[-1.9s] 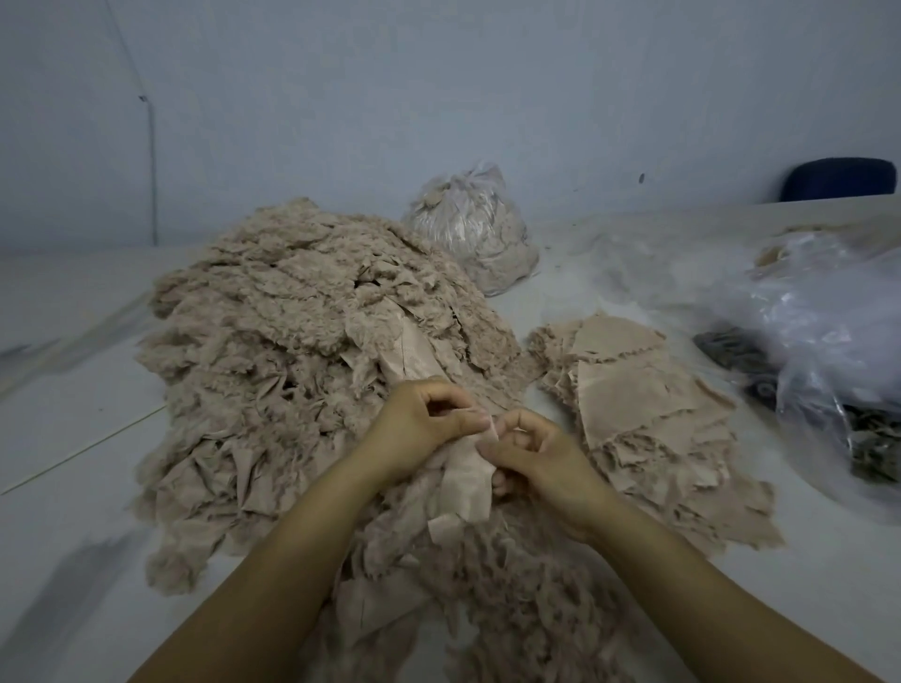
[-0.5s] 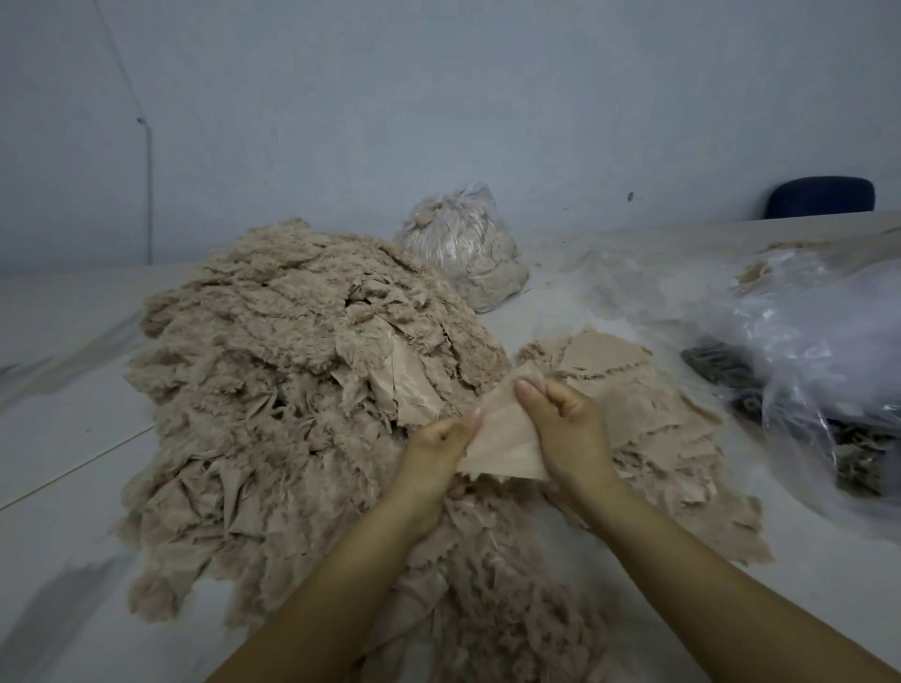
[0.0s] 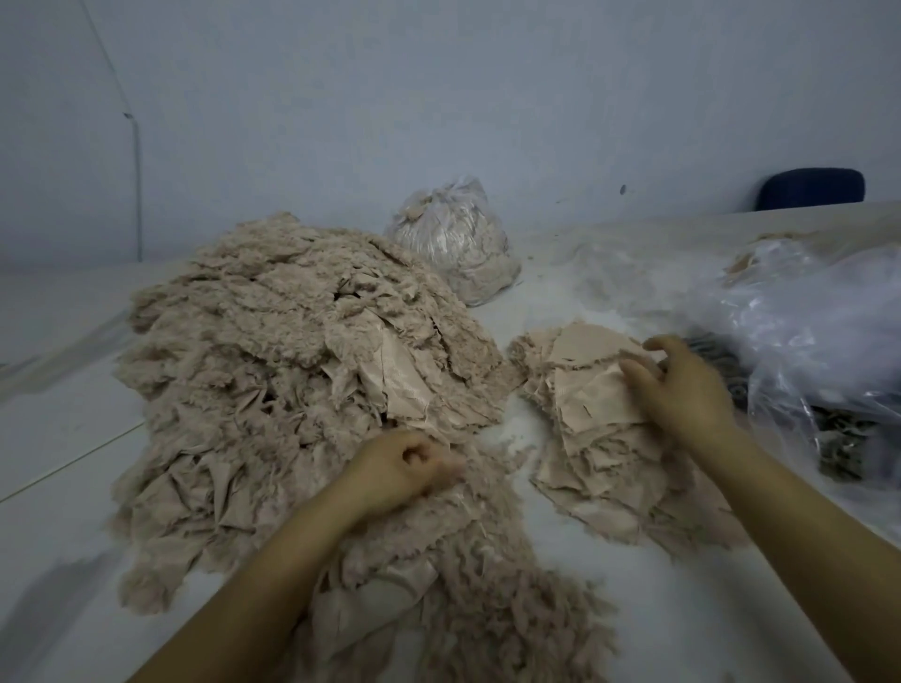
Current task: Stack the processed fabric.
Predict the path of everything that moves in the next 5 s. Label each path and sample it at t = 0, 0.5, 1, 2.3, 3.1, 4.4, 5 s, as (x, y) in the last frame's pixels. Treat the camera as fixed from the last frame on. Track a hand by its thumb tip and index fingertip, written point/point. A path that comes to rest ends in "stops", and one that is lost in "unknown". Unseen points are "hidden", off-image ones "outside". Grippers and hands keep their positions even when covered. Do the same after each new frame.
beige fabric piece: (605, 391) (628, 398) (628, 398) (628, 398) (628, 398) hidden hidden
beige fabric piece: (408, 524) (445, 498) (440, 474) (473, 456) (524, 438) (616, 408) (616, 408)
beige fabric piece: (373, 603) (373, 603) (373, 603) (373, 603) (373, 603) (448, 548) (477, 553)
left hand: (454, 463)/(426, 476) (454, 448)/(474, 469) (426, 438)/(444, 442) (441, 416)/(440, 448) (469, 401)/(473, 427) (436, 475)/(443, 490) (486, 471)/(479, 452)
right hand: (624, 361)/(642, 352) (462, 464)/(463, 453) (460, 481)/(478, 481) (491, 406)/(485, 405) (524, 386)/(546, 419) (475, 495)/(484, 493) (470, 480)/(477, 487)

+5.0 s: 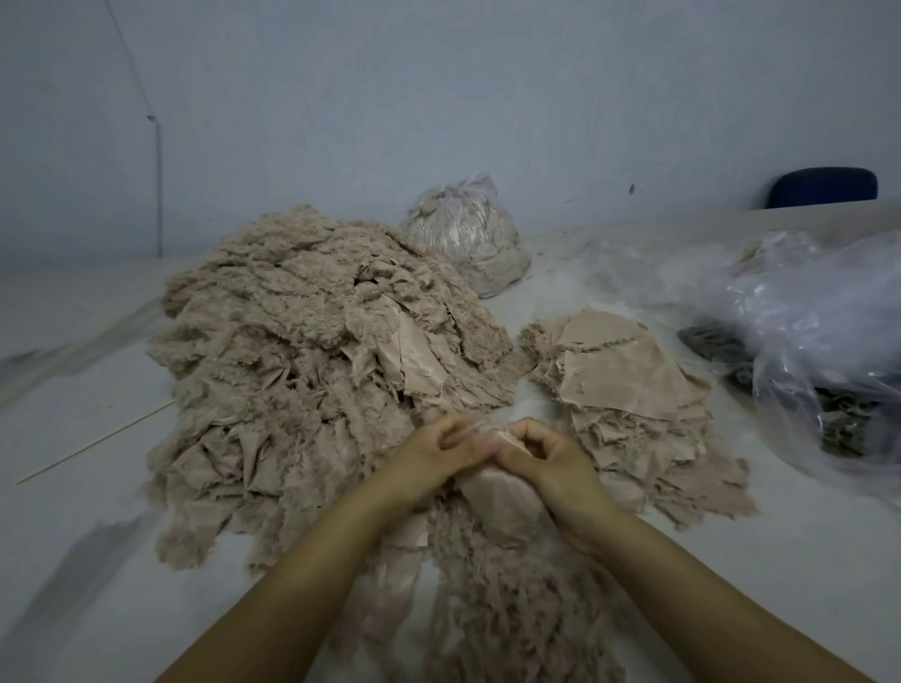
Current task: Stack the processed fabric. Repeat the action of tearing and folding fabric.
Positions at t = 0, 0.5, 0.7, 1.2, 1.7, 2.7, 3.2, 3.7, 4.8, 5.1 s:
beige fabric piece: (496, 490) (439, 450) (468, 465) (483, 480) (482, 462) (465, 436) (608, 367) (608, 377) (608, 377) hidden
beige fabric piece: hidden hidden hidden hidden hidden hidden (394, 508) (439, 502) (504, 459) (592, 387)
left hand: (501, 435)/(492, 423) (437, 400)/(449, 404) (459, 408)/(475, 405) (480, 404)/(498, 429) (451, 395)/(464, 421) (473, 379)/(477, 410) (433, 443)/(424, 441) (442, 455)/(433, 459) (461, 423)/(467, 436) (450, 461)/(437, 457)
right hand: (485, 444)/(491, 452) (504, 470)/(515, 494) (485, 442)/(462, 458) (477, 442)/(484, 429) (483, 427)/(485, 451) (495, 416)/(477, 422) (612, 345)/(641, 328) (448, 490)/(450, 489) (509, 412)/(534, 415) (601, 365)/(619, 332)

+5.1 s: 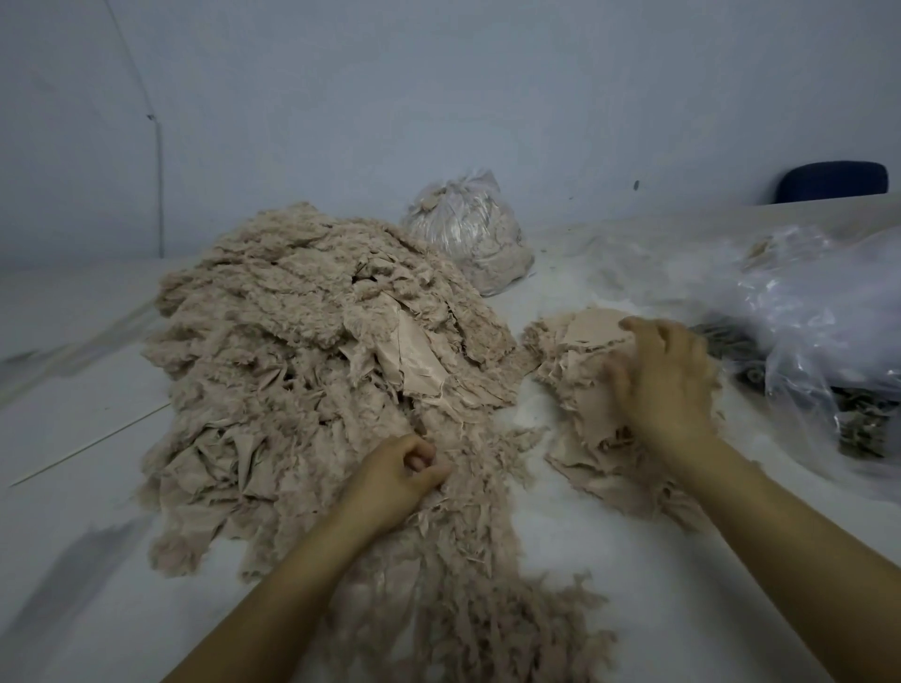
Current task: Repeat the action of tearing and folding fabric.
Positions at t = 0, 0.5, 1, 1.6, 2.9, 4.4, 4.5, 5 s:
beige fabric piece: hidden hidden hidden hidden (414, 474) (483, 500) (466, 475) (517, 472)
left hand: (451, 464)/(438, 460) (506, 440)/(499, 418) (483, 461)/(489, 419) (410, 511)/(411, 495) (410, 426)/(413, 432) (493, 441)/(481, 454) (456, 423)/(458, 442) (533, 434)/(517, 426)
right hand: (608, 364)/(626, 329) (589, 404)/(634, 355) (555, 401)/(556, 377) (475, 505)/(475, 503) (430, 376)/(445, 384) (500, 429)/(518, 471) (531, 425)/(528, 462) (520, 425)/(508, 433)

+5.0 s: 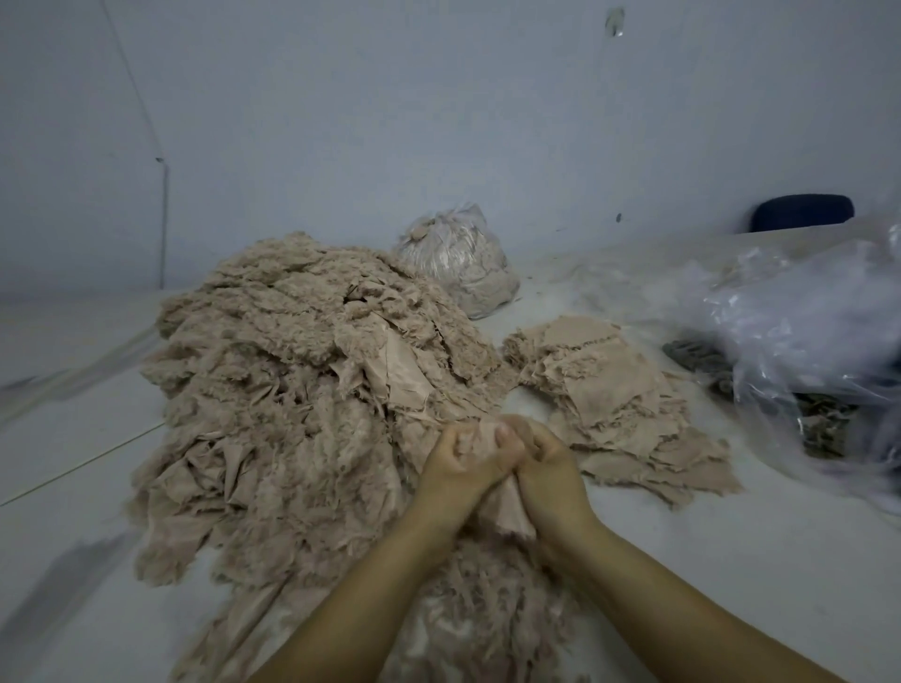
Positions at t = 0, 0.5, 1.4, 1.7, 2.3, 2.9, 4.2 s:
beige fabric piece: (500, 479) (627, 462) (666, 471) stops
clump of beige fabric scraps: (389, 369) (389, 369) (389, 369) (389, 369) (393, 359) (379, 311) (469, 495)
left hand: (509, 434)/(497, 430) (465, 449)/(475, 466) (381, 543)/(381, 499) (382, 491)/(358, 451) (396, 373)/(357, 310) (357, 315)/(364, 312) (450, 403)/(443, 419)
right hand: (499, 428)/(489, 437) (643, 413)/(656, 444) (451, 648)/(460, 650) (446, 462)/(467, 427) (392, 392)/(432, 331) (391, 316)/(389, 298) (518, 454)/(528, 476)

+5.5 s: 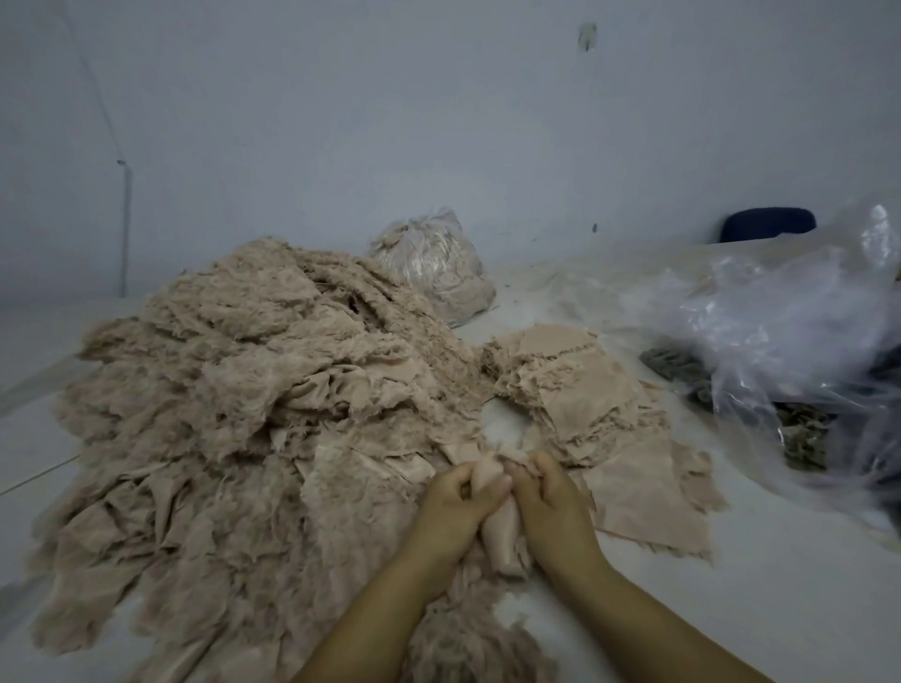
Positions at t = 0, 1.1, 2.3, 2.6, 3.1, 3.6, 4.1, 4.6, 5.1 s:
beige fabric piece: (500, 518) (465, 506) (583, 495) (626, 496) stops
beige fabric piece: hidden hidden (476, 478) (476, 478) (484, 523) (494, 564) (484, 565) (509, 561) (437, 537)
left hand: (505, 467)/(512, 470) (440, 446)/(465, 453) (451, 457)/(458, 483) (462, 471)/(468, 498) (463, 468)/(466, 472) (459, 464)/(459, 464) (420, 453)/(428, 479) (448, 442)/(453, 465) (450, 487)/(461, 471)
right hand: (509, 463)/(517, 486) (480, 475)/(479, 499) (620, 429)/(622, 449) (490, 455)/(504, 486) (490, 495)/(499, 487) (469, 497)/(476, 534) (462, 518)/(500, 543) (485, 489)/(490, 503) (504, 464)/(495, 493)

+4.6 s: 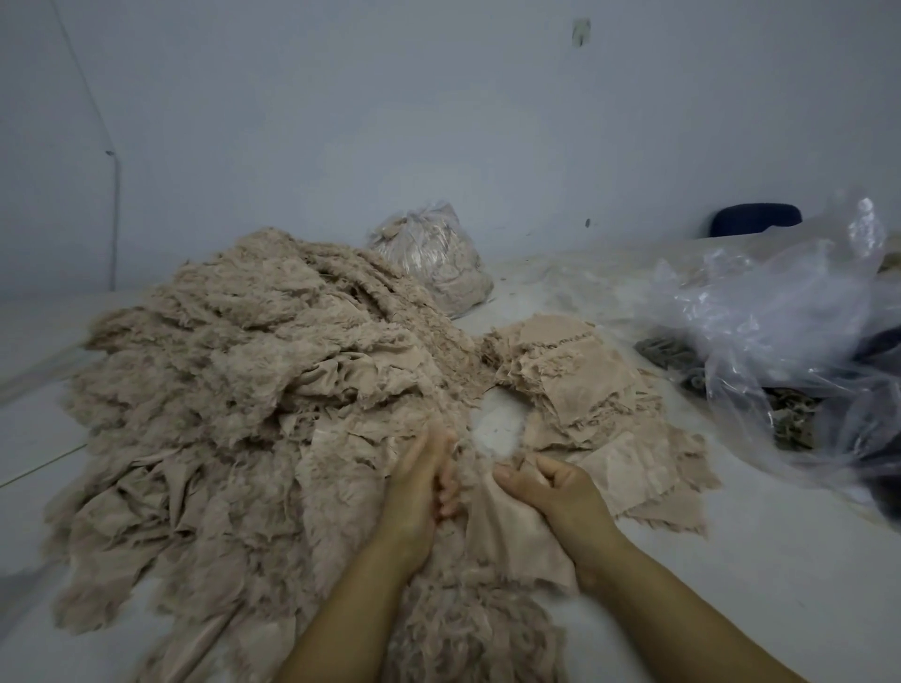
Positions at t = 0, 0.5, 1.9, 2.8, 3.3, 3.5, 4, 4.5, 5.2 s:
beige fabric piece: (518, 535) (448, 515) (510, 498) (616, 471) stops
beige fabric piece: hidden hidden hidden hidden hidden (383, 493) (455, 503) (478, 493) (499, 482)
left hand: (457, 425)/(461, 448) (459, 469)/(467, 454) (510, 461)/(514, 471) (430, 485)/(430, 480) (420, 555)/(422, 519) (379, 483)/(391, 483) (466, 470)/(460, 460) (447, 456)/(444, 482) (471, 469)/(488, 478)
right hand: (494, 469)/(497, 484) (510, 446)/(501, 474) (526, 440)/(520, 462) (430, 526)/(449, 506) (457, 487)/(465, 503) (439, 592)/(439, 567) (446, 490)/(465, 503) (470, 488)/(474, 495) (531, 443)/(523, 448)

